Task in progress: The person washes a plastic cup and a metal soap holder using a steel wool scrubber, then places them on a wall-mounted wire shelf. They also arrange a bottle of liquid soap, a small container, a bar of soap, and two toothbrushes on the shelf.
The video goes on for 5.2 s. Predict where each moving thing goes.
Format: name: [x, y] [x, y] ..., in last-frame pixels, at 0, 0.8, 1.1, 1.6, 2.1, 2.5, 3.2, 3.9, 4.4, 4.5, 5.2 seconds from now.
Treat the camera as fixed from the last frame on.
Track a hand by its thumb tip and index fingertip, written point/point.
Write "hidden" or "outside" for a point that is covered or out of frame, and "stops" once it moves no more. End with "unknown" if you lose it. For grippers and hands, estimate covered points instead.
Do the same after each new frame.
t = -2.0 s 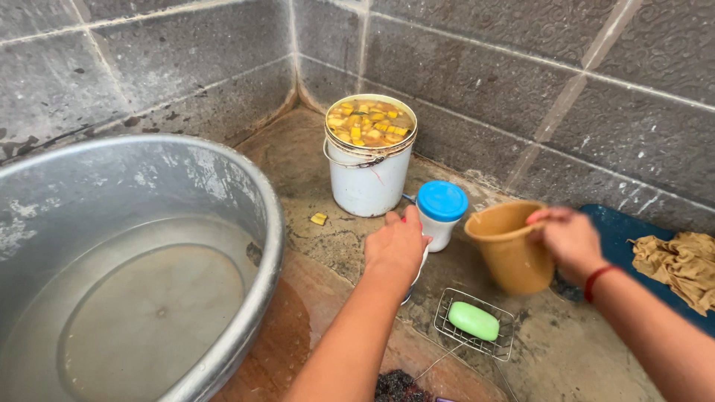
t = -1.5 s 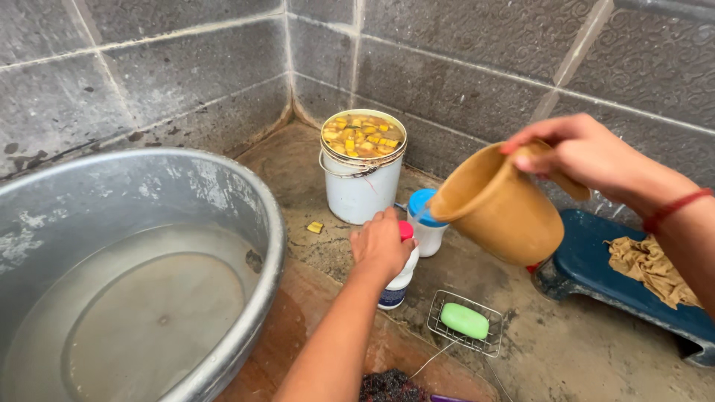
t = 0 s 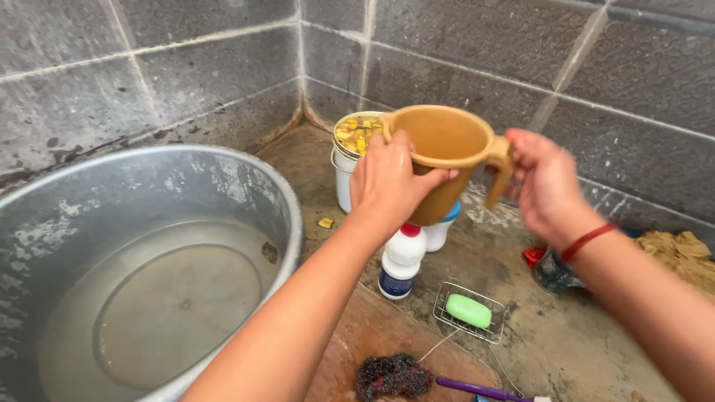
tan plastic mug: [440, 156] [390, 145] [357, 140] [187, 189] [191, 244] [191, 244] [191, 244] [191, 244] [191, 244] [191, 244] hidden
white bottle with red cap: [402, 260] [402, 260] [403, 258] [393, 262] [393, 262] [393, 254] [380, 214] [386, 208] [410, 200] [408, 191] [423, 49]
left hand: [449, 176]/[407, 155] [410, 212]/[420, 187] [375, 187]/[379, 170] [188, 181]/[170, 203] [257, 202]/[208, 192] [411, 266]/[384, 228] [392, 227]/[360, 193] [402, 183]/[360, 151] [437, 182]/[396, 149] [437, 172]/[399, 142] [452, 13]/outside
right hand: [525, 149]/[513, 143] [403, 245]/[410, 230] [398, 255]/[413, 226] [431, 256]/[422, 236] [430, 249]/[434, 254] [444, 266]/[445, 264] [425, 260]/[427, 227] [383, 252]/[392, 192] [386, 243]/[412, 189] [386, 241]/[417, 189] [390, 100]/[421, 78]

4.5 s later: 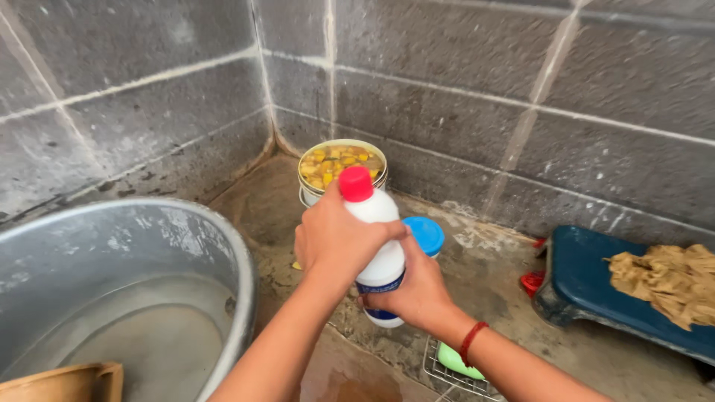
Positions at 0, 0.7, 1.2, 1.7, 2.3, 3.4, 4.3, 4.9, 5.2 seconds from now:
white bottle with red cap: [377, 250] [366, 103] hidden hidden hidden hidden hidden hidden hidden
left hand: [401, 233]/[357, 196] [386, 48]/[357, 17] unknown
right hand: [362, 305]/[392, 234] [336, 153]/[374, 112] unknown

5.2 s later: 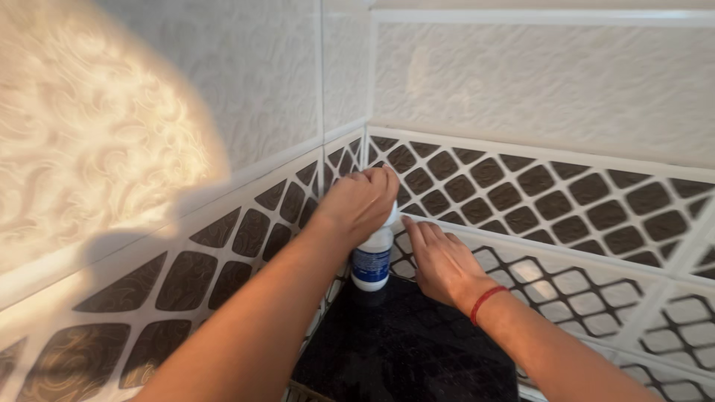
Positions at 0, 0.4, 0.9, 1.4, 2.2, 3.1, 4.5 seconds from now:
white bottle with red cap: [374, 237] [381, 266] stops
left hand: [370, 206]/[380, 167] [386, 226]/[439, 166] [672, 360]/outside unknown
right hand: [425, 266]/[408, 214] [481, 274]/[464, 188] outside unknown

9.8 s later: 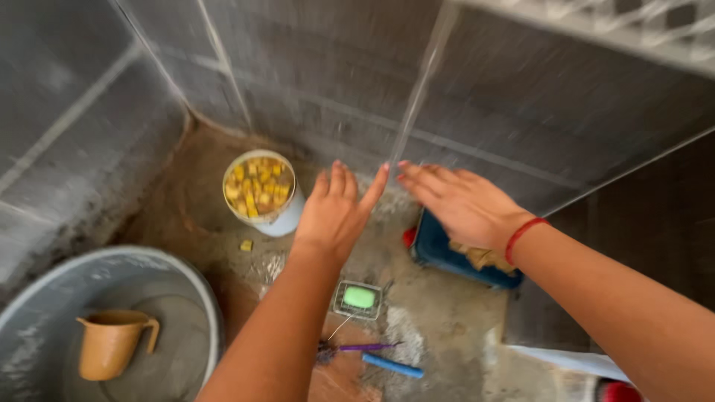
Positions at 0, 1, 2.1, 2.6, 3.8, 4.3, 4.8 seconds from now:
metal wire soap holder: [357, 301] [361, 292] [374, 278] [387, 254] [275, 291] [279, 279] [282, 280]
green bar of soap: [359, 297] [361, 288] [382, 276] [429, 244] [381, 293] stops
dark steel wool scrubber: [324, 352] [324, 352] hidden hidden hidden hidden [305, 288]
left hand: [358, 211]/[386, 162] [345, 300]/[338, 285] [357, 257]/[357, 263] [372, 253]/[370, 251] [262, 274]/[266, 275] [264, 270]/[268, 269] [278, 269]/[279, 260]
right hand: [451, 209]/[398, 174] [379, 300]/[382, 284] [381, 272]/[375, 254] [439, 242]/[436, 231] [306, 287]/[308, 269] [307, 286]/[305, 273] [295, 272]/[291, 262]

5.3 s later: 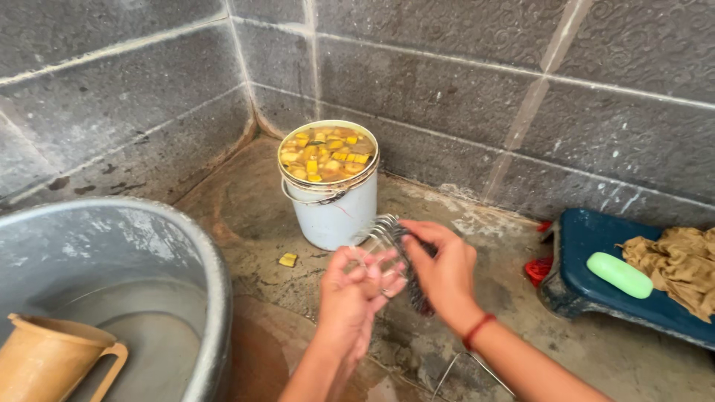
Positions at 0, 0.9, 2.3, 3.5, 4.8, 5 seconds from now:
tan plastic mug: [50, 362] [50, 362] [50, 362] [50, 362] [50, 362] [36, 348]
metal wire soap holder: [378, 243] [398, 208] [417, 238] [420, 200] [283, 174] [218, 187]
dark steel wool scrubber: [417, 274] [427, 247] [481, 275] [410, 226] [457, 277] [464, 285]
left hand: [369, 265]/[361, 259] [376, 250]/[394, 238] [375, 215]/[387, 217] [384, 192]/[391, 189] [140, 257]/[152, 238] [76, 334]/[83, 315]
right hand: [402, 244]/[398, 229] [434, 192]/[417, 214] [463, 226]/[472, 216] [423, 238]/[413, 220] [314, 184]/[314, 164] [247, 194]/[256, 173]

